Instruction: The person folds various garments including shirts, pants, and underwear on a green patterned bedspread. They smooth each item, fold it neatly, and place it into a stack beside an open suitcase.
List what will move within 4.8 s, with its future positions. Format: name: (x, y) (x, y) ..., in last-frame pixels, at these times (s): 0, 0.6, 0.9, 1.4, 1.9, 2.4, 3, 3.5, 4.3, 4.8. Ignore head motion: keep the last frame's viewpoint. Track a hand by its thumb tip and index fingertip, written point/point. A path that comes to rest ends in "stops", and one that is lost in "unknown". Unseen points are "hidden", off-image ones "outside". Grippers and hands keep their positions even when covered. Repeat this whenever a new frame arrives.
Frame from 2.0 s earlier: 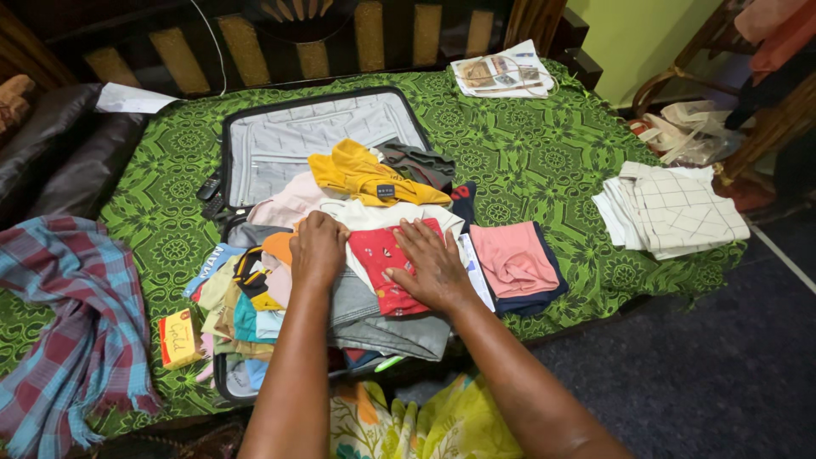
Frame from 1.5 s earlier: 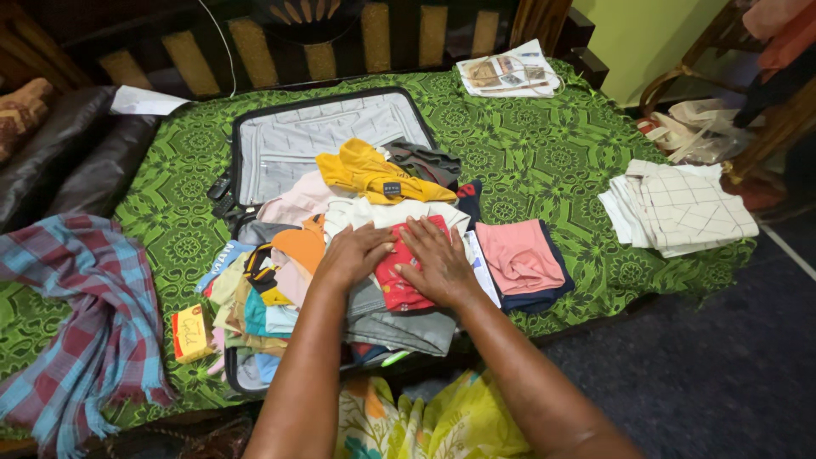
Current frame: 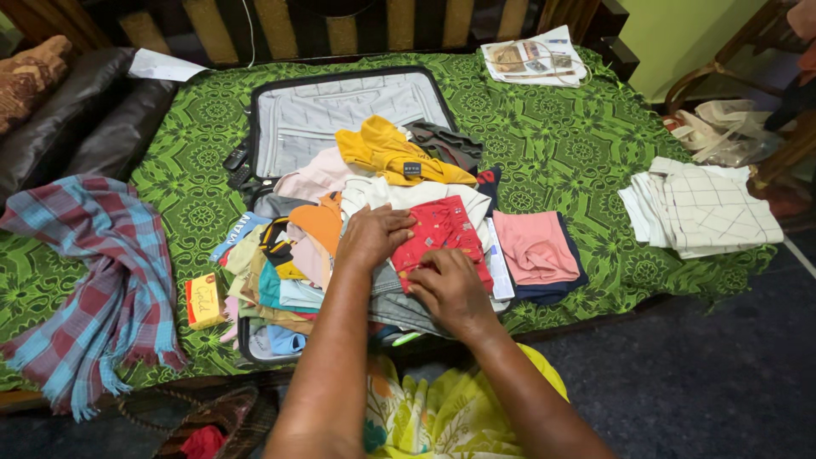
red patterned underwear: (441, 237) (438, 240) (442, 236) (440, 243) (440, 246) (437, 246) (444, 249) (442, 245) (445, 248) (461, 232)
right hand: (409, 289)/(413, 276) (424, 301)/(438, 290) (408, 286)/(415, 256) (454, 293)/(452, 280) (472, 269)/(476, 268) (463, 252)/(478, 250) (484, 247)/(492, 247) (468, 269)/(474, 261) (453, 304)/(455, 298) (402, 259)/(411, 216)

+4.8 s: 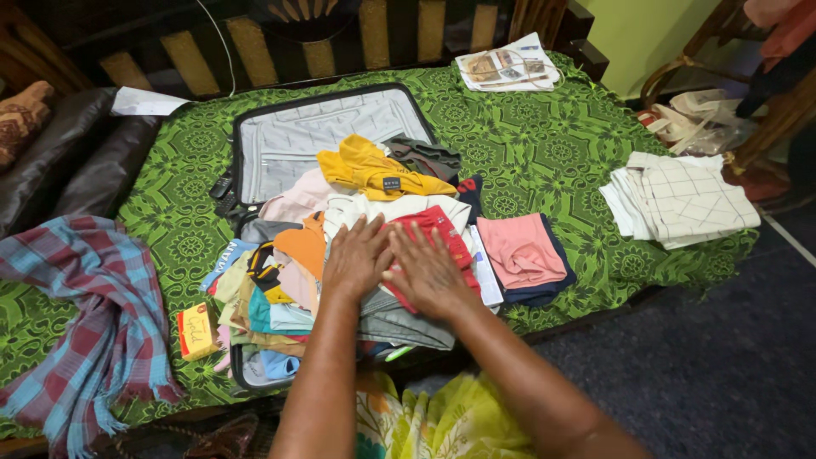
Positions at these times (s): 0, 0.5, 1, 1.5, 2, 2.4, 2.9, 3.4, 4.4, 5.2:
red patterned underwear: (440, 242) (420, 256) (432, 242) (517, 211) (596, 235) (542, 242) (538, 251) stops
off-white shirt: (383, 208) (383, 208) (383, 208) (383, 208) (383, 208) (383, 208) (383, 208) (400, 234) (394, 244) (386, 245)
left hand: (393, 251)/(391, 223) (392, 244)/(389, 224) (386, 239)/(379, 216) (377, 233)/(371, 212) (380, 237)/(369, 216) (379, 238)/(372, 216) (426, 265)/(390, 230) (333, 226)/(345, 220) (326, 262)/(331, 264) (453, 276)/(438, 244)
right hand: (385, 274)/(390, 230) (440, 243)/(454, 209) (398, 296)/(402, 257) (581, 197)/(547, 191) (621, 207)/(621, 213) (502, 243)/(516, 239) (486, 288)/(500, 271) stops

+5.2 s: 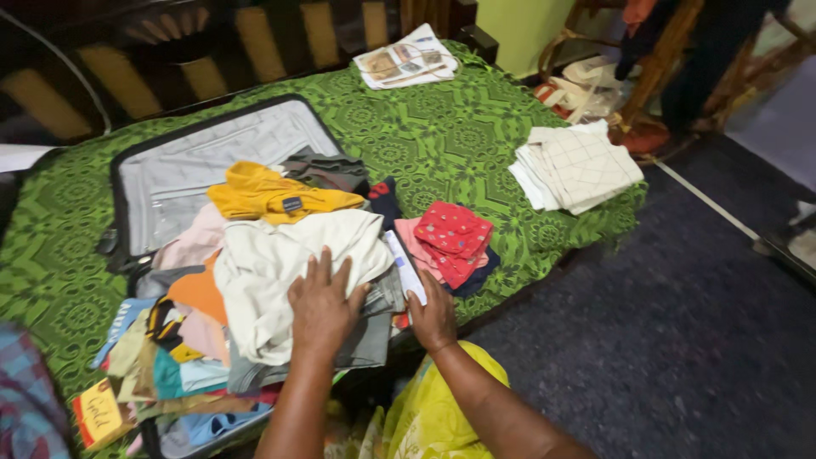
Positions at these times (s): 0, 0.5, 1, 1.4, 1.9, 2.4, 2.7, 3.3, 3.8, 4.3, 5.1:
off-white shirt: (291, 270) (290, 270) (290, 268) (279, 265) (273, 268) (276, 268) (278, 266) (303, 281) (295, 277) stops
left hand: (365, 288)/(345, 258) (347, 281)/(342, 264) (313, 294)/(311, 272) (256, 283)/(273, 273) (234, 284)/(256, 267) (239, 285)/(261, 269) (260, 283)/(276, 271) (372, 346)/(361, 291) (368, 347)/(363, 289) (364, 337)/(363, 287) (370, 336)/(368, 287)

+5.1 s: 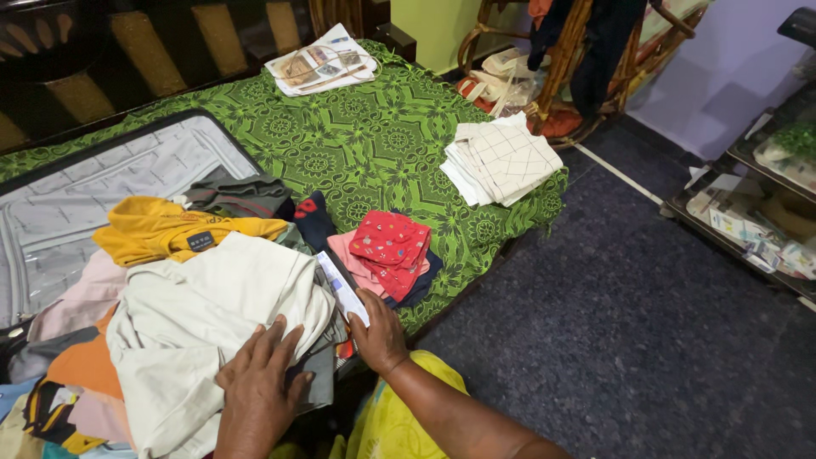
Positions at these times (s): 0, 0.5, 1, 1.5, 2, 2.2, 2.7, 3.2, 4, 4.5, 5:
cream grid-checked folded cloth: (507, 157) (507, 157) (510, 155) (504, 141) (406, 95) (383, 119) (343, 143) stops
white folded cloth: hidden hidden hidden (467, 111) (467, 111) (467, 111) (467, 111) (483, 125) (483, 98) (392, 166) (391, 169)
left hand: (309, 378)/(298, 325) (307, 377)/(299, 320) (308, 383)/(300, 327) (314, 374)/(300, 332) (314, 375)/(302, 332) (315, 379)/(303, 334) (313, 379)/(298, 337) (317, 378)/(301, 337) (318, 373)/(302, 336) (318, 377)/(303, 337) (314, 378)/(297, 343)
right hand: (352, 316)/(362, 290) (432, 235)/(429, 239) (524, 171)/(525, 183) (520, 148)/(527, 144) (417, 97)/(417, 89) (412, 129)/(409, 123) (510, 179)/(536, 190) (515, 166)/(524, 166) (503, 110)/(506, 109) (413, 183)/(417, 182) (497, 172)/(508, 177)

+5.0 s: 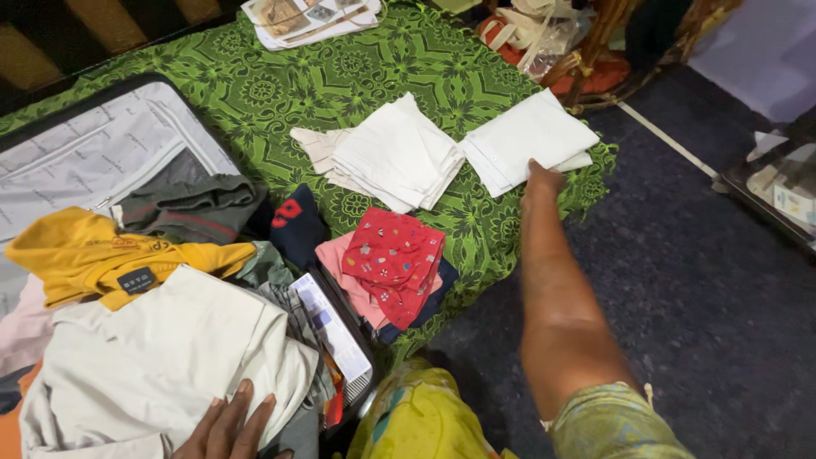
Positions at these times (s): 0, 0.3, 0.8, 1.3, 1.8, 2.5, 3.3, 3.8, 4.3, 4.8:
white folded cloth with thin border stripe: (529, 139) (529, 135) (526, 115) (500, 87) (574, 91) (430, 80) (378, 177) stops
left hand: (285, 441)/(265, 396) (285, 445)/(268, 398) (275, 436)/(272, 399) (275, 427)/(272, 394) (291, 450)/(270, 400) (291, 444)/(274, 400) (281, 443)/(264, 399) (308, 442)/(302, 382) (268, 455)/(254, 403) (277, 445)/(268, 388)
right hand: (531, 160)/(543, 165) (535, 153)/(544, 154) (523, 141)/(534, 132) (491, 137)/(504, 125) (589, 113)/(608, 100) (482, 90)/(489, 71) (456, 165)/(474, 165) (404, 204)/(412, 191) (441, 199)/(446, 196) (452, 151)/(454, 167)

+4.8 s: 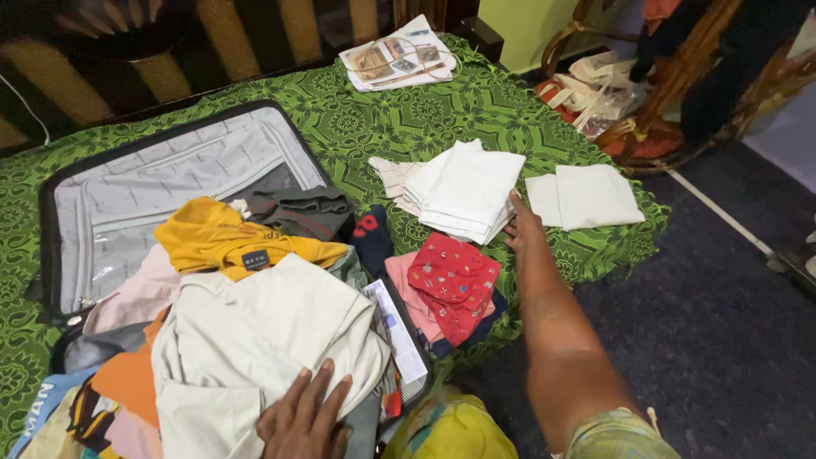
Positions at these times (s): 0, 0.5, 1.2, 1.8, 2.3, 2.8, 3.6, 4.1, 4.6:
cream grid-checked folded cloth: (390, 177) (390, 177) (390, 177) (390, 177) (390, 177) (390, 177) (436, 189) (518, 125) (580, 165)
white folded cloth: (422, 181) (422, 181) (416, 179) (434, 198) (437, 201) (541, 164) (519, 201) stops
white folded cloth with thin border stripe: (472, 190) (468, 181) (461, 178) (460, 170) (457, 168) (571, 126) (578, 167) stops
left hand: (345, 433)/(346, 377) (353, 420)/(349, 377) (351, 415)/(346, 377) (353, 426)/(348, 382) (353, 428)/(347, 381) (348, 419)/(343, 379) (353, 436)/(351, 382) (353, 435)/(354, 379) (334, 436)/(347, 384)
right hand: (512, 191)/(510, 207) (484, 190)/(490, 186) (484, 191)/(496, 197) (485, 178)/(498, 182) (476, 176)/(483, 175) (587, 160)/(596, 157) (476, 191)/(480, 194) (544, 121)/(552, 101) (576, 194)/(609, 188)

